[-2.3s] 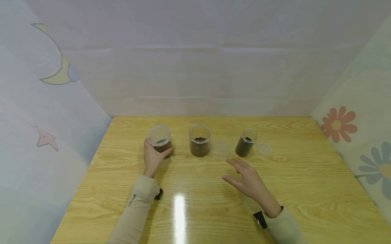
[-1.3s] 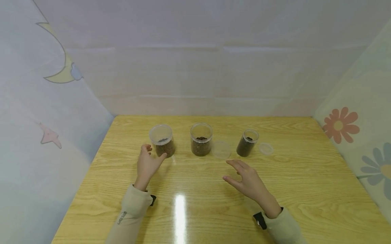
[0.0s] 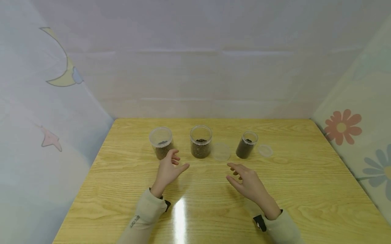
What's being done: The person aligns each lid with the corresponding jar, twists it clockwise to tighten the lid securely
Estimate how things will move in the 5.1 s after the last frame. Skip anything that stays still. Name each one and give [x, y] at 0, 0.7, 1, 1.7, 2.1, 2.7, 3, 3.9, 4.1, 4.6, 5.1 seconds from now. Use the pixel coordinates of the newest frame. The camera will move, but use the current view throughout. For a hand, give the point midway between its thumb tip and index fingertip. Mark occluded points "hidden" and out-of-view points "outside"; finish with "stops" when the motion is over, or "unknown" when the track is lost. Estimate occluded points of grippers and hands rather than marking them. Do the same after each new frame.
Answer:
left hand: [188, 158] [197, 148] [199, 145] [203, 138] stops
right hand: [231, 172] [231, 172] [232, 172] [232, 170] [231, 168] [225, 161] [223, 159] [217, 153] [217, 153] [218, 153] [220, 156]

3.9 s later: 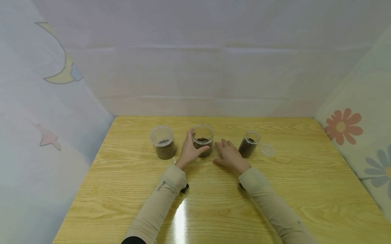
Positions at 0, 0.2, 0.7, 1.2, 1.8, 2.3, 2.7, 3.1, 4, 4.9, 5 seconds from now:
wide clear jar of dark beans: [203, 141] [203, 141] [203, 141] [203, 141] [202, 142] [203, 144] [203, 145] [203, 147] [204, 152] [205, 158] [205, 158]
large clear plastic lid: hidden hidden [223, 151] [222, 153] [224, 156] [226, 158] [228, 159] [228, 159] [230, 160] stops
left hand: [204, 137] [204, 137] [204, 137] [204, 137] [205, 138] [205, 140] [205, 142] [206, 144] [207, 149] [207, 156] [207, 156]
right hand: [218, 153] [218, 153] [220, 153] [222, 155] [222, 157] [225, 157] [227, 158] [228, 158] [229, 160] stops

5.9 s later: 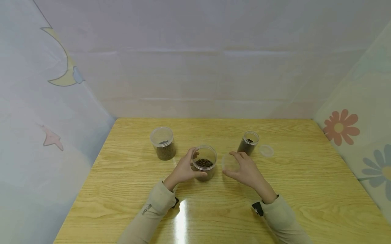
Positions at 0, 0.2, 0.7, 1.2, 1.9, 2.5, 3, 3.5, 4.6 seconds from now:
wide clear jar of dark beans: [204, 163] [204, 164] [205, 166] [205, 168] [207, 169] [208, 169] [210, 169] [211, 169] hidden
large clear plastic lid: [231, 163] [231, 164] [231, 164] [232, 164] [232, 165] [233, 166] [235, 165] [236, 164] [221, 168]
left hand: [207, 161] [207, 162] [208, 165] [209, 166] [210, 169] [210, 169] [212, 170] [213, 171] unknown
right hand: [231, 162] [231, 163] [231, 164] [232, 164] [232, 165] [232, 166] [235, 165] [235, 163] [219, 168]

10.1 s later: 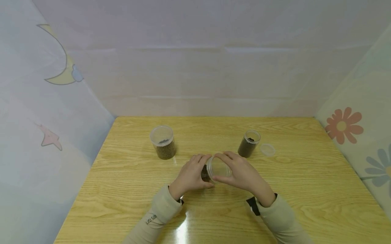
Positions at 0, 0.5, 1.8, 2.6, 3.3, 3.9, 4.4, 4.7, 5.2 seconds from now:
right hand: [218, 168] [219, 164] [223, 161] [223, 172] [220, 171] [220, 169] [220, 166] [221, 165] [223, 164]

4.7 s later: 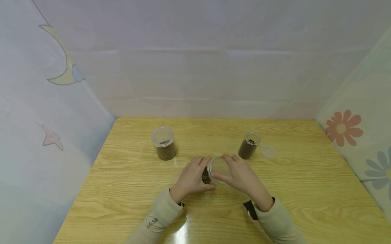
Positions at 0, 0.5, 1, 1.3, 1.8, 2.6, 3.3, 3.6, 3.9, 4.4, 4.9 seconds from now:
right hand: [222, 167] [223, 165] [224, 167] [222, 175] [222, 176] [221, 171] [222, 168] [224, 167] [224, 166] [225, 165] [223, 172]

